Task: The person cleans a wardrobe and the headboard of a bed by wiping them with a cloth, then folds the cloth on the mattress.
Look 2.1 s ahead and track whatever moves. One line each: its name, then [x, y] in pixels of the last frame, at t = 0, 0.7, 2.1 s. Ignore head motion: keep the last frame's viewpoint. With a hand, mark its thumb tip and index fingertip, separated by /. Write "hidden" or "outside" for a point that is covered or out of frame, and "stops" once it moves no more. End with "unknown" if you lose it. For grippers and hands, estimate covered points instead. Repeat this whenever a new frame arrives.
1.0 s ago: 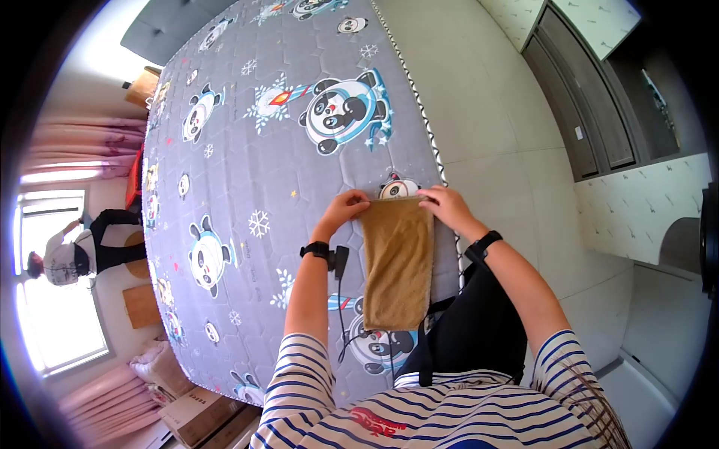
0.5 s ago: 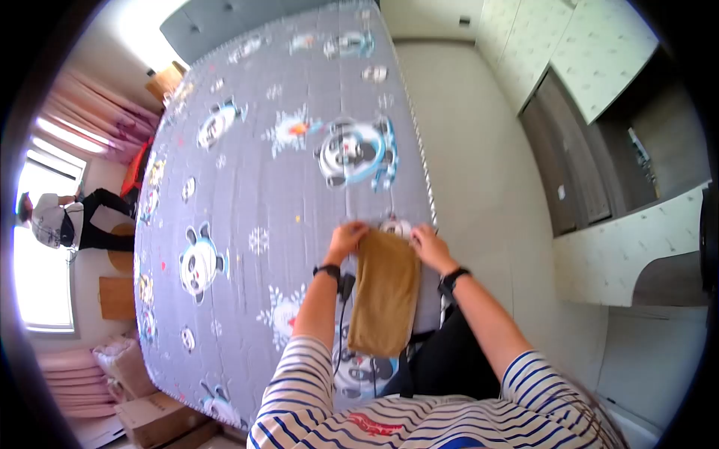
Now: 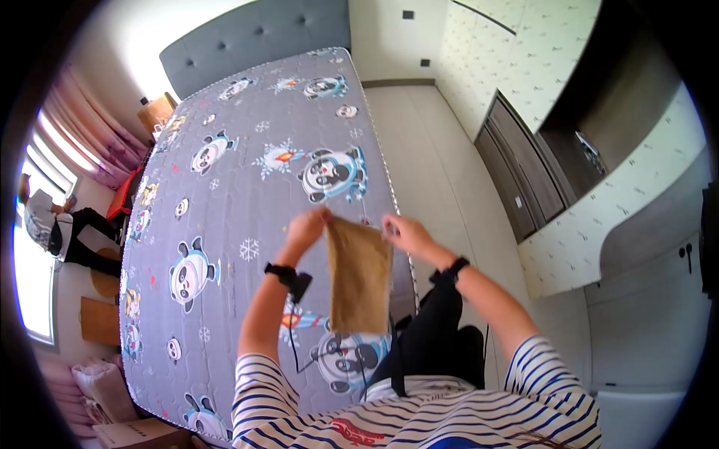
tan cleaning cloth: [359, 275] [366, 249] [370, 290]
left hand: [326, 216]/[327, 216] [328, 292]/[331, 290] [366, 321]/[363, 321]
right hand: [384, 236]/[386, 227] [387, 281]/[387, 281] [400, 315]/[400, 311]

